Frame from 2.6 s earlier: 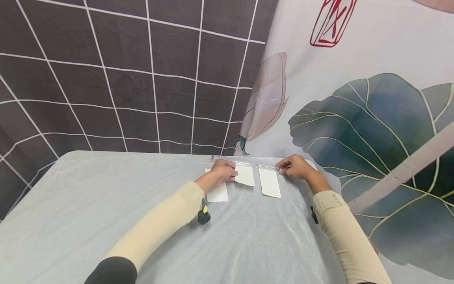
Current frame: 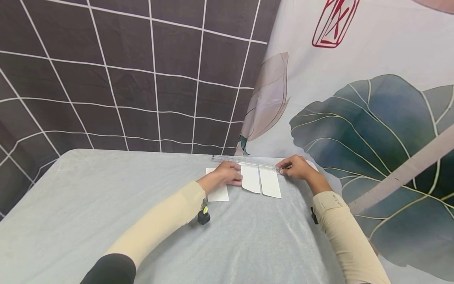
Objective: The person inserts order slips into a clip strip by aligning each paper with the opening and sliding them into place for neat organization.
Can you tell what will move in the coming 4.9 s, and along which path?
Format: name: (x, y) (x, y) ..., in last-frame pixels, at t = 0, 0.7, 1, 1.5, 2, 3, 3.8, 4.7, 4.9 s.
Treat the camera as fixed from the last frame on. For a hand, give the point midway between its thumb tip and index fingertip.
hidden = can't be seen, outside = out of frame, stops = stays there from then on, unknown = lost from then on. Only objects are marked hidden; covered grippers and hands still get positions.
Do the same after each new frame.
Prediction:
left hand: (244, 174) (236, 179) (231, 181) (217, 184) (209, 186) (209, 187) (211, 185) (211, 182) (212, 180)

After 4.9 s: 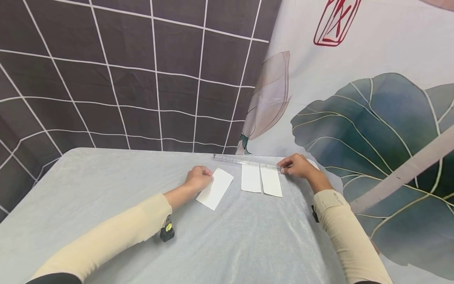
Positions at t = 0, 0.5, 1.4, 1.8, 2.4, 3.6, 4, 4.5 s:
white paper order slip: (215, 189) (212, 185) (206, 173) (205, 171) (206, 169) (212, 168) (215, 169) (217, 171)
left hand: (213, 179) (210, 174) (202, 169) (202, 168) (203, 164) (209, 164) (212, 163) (214, 165)

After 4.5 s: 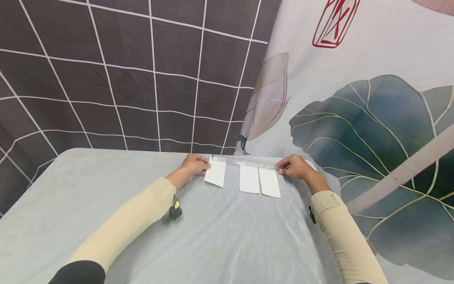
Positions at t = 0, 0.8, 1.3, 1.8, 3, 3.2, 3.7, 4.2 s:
white paper order slip: (216, 172) (220, 172) (223, 173) (224, 173) (229, 174) stops
left hand: (212, 166) (214, 167) (218, 167) (219, 167) (223, 168) (220, 166) (213, 159) (215, 158)

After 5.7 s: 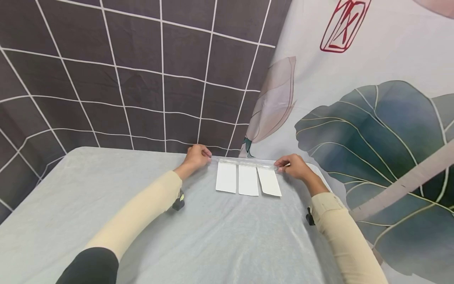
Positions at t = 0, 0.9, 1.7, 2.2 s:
clear plastic clip strip: (243, 162) (213, 159) (205, 159) (206, 159)
white paper order slip: (226, 177) (194, 175) (187, 175) (187, 175)
white paper order slip: (248, 179) (216, 177) (210, 176) (210, 176)
off-white paper order slip: (269, 181) (238, 176) (230, 176) (231, 177)
left hand: (212, 158) (179, 158) (172, 158) (172, 159)
right hand: (281, 168) (250, 163) (243, 164) (243, 164)

